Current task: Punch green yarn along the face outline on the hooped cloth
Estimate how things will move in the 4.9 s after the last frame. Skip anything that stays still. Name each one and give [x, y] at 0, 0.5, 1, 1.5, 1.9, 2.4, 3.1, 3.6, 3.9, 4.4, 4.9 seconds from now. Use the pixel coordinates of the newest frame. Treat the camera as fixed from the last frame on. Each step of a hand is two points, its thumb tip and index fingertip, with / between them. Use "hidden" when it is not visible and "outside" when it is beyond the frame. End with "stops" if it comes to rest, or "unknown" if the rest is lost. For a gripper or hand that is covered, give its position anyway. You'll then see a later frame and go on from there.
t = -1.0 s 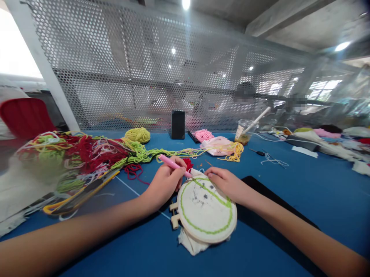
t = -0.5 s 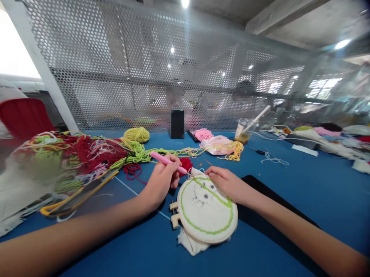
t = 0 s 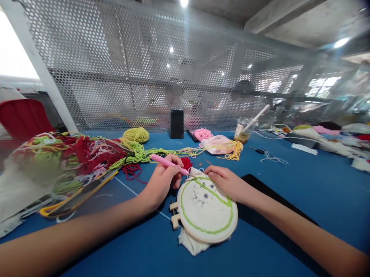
pink punch needle: [170, 165] [171, 166] [180, 175] [169, 172] [175, 173] [175, 169] [170, 168] [167, 169] [171, 170] [170, 171] [168, 172]
embroidery hoop with white cloth: [208, 209] [207, 210] [207, 211] [210, 212] [210, 213] [204, 207] [213, 197] [213, 198] [213, 199] stops
left hand: [181, 168]/[182, 168] [181, 169]/[183, 170] [190, 177]/[195, 180] [183, 175]/[186, 176] [189, 177]/[192, 180] [187, 173]/[189, 177] [182, 170]/[184, 173] [180, 170]/[182, 173] [183, 172]/[186, 175] stops
right hand: [207, 172]/[204, 180] [209, 172]/[205, 177] [208, 171]/[210, 177] [208, 173]/[211, 179] [209, 173]/[211, 180] [211, 170]/[216, 184] [218, 167]/[211, 170] [218, 168]/[211, 173] stops

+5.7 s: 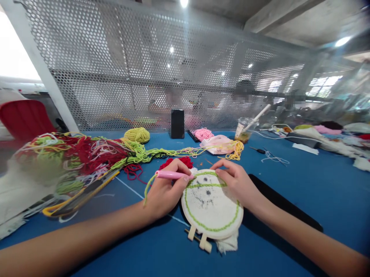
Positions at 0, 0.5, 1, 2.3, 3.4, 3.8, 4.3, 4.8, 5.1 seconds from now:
embroidery hoop with white cloth: [212, 204] [213, 203] [214, 203] [212, 205] [211, 209] [212, 210] [210, 216] [212, 213] [212, 213]
right hand: [216, 171]/[213, 174] [218, 170]/[215, 173] [218, 169]/[216, 173] [216, 173]/[215, 176] [216, 175]/[214, 179] [216, 174]/[214, 179] [214, 176]/[211, 183] stops

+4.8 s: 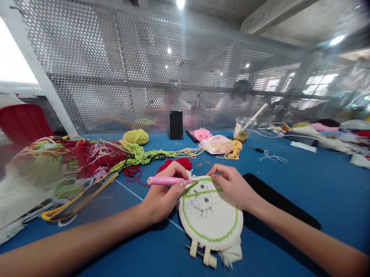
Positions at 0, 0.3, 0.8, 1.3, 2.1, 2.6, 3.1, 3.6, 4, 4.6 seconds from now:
pink punch needle: [168, 181] [169, 183] [180, 189] [168, 183] [170, 185] [178, 182] [174, 170] [171, 173] [168, 175] [173, 177]
embroidery hoop with white cloth: [210, 212] [211, 212] [209, 220] [212, 218] [212, 219] [210, 223] [202, 206] [210, 206] stops
left hand: [185, 179]/[187, 183] [187, 181]/[189, 184] [193, 189]/[198, 190] [186, 182]/[189, 186] [189, 185]/[193, 187] [193, 184]/[199, 189] [186, 174]/[190, 179] [185, 175]/[189, 178] [183, 175]/[188, 178] [190, 178]/[194, 183]
right hand: [213, 176]/[211, 182] [213, 176]/[211, 182] [213, 178]/[210, 184] [212, 179]/[211, 186] [213, 179]/[211, 186] [211, 178]/[208, 186] [210, 173]/[211, 183] [215, 174]/[208, 175] stops

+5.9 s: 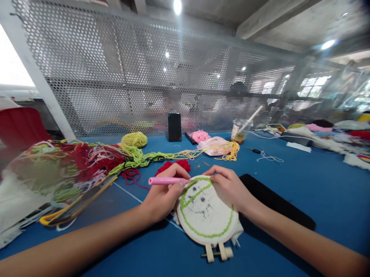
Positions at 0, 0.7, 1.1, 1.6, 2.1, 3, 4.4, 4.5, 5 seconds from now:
pink punch needle: [168, 181] [172, 180] [167, 180] [168, 182] [179, 181] [169, 179] [169, 178] [169, 178] [172, 179]
embroidery hoop with white cloth: [207, 210] [205, 214] [207, 213] [207, 213] [205, 218] [204, 217] [206, 220] stops
left hand: [185, 179]/[189, 183] [188, 180]/[191, 184] [183, 179]/[185, 183] [184, 181]/[186, 185] [194, 184]/[196, 187] [186, 179]/[183, 182] [186, 179]/[186, 184] [187, 179]/[187, 185] [189, 180]/[190, 186]
right hand: [213, 176]/[206, 180] [212, 178]/[203, 182] [212, 178]/[204, 183] [213, 179]/[205, 184] [210, 180]/[203, 182] [212, 180]/[208, 185] [210, 181]/[206, 188] stops

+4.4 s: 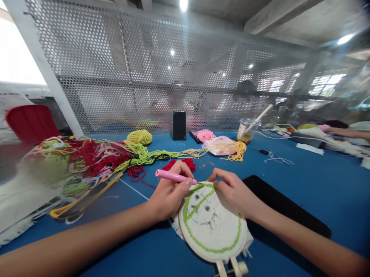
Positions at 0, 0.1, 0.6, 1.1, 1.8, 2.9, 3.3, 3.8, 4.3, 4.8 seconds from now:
pink punch needle: [175, 177] [176, 177] [178, 177] [189, 179] [171, 170] [176, 173] [175, 174] [175, 175] [179, 176] [182, 177]
left hand: [192, 178]/[192, 184] [193, 178]/[193, 184] [196, 180]/[197, 185] [204, 186]/[205, 189] [188, 172]/[190, 179] [193, 176]/[194, 182] [192, 176]/[193, 183] [192, 177]/[194, 182] [198, 180]/[198, 185] [199, 182]/[202, 187]

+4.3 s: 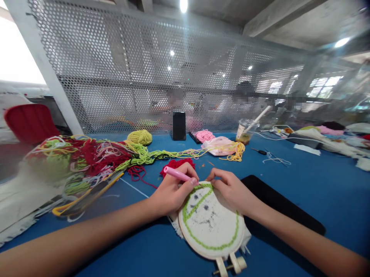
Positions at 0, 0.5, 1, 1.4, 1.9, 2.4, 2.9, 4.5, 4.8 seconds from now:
pink punch needle: [179, 175] [182, 177] [173, 173] [175, 173] [179, 165] [154, 171] [158, 180] stops
long green yarn strand: [161, 155] [161, 155] [161, 155] [161, 155] [161, 155] [161, 155] [175, 153] [130, 120] [193, 148]
left hand: [197, 179]/[198, 184] [199, 181]/[201, 186] [191, 174]/[193, 181] [191, 171]/[194, 174] [181, 162]/[184, 161] [158, 155]/[165, 159] [179, 149]/[180, 145] unknown
right hand: [214, 181]/[210, 187] [214, 180]/[210, 186] [214, 181]/[210, 187] [204, 181]/[212, 189] [203, 183]/[211, 190] [206, 176]/[213, 188] [210, 171]/[209, 180] [264, 116]/[265, 128] [207, 114]/[217, 126]

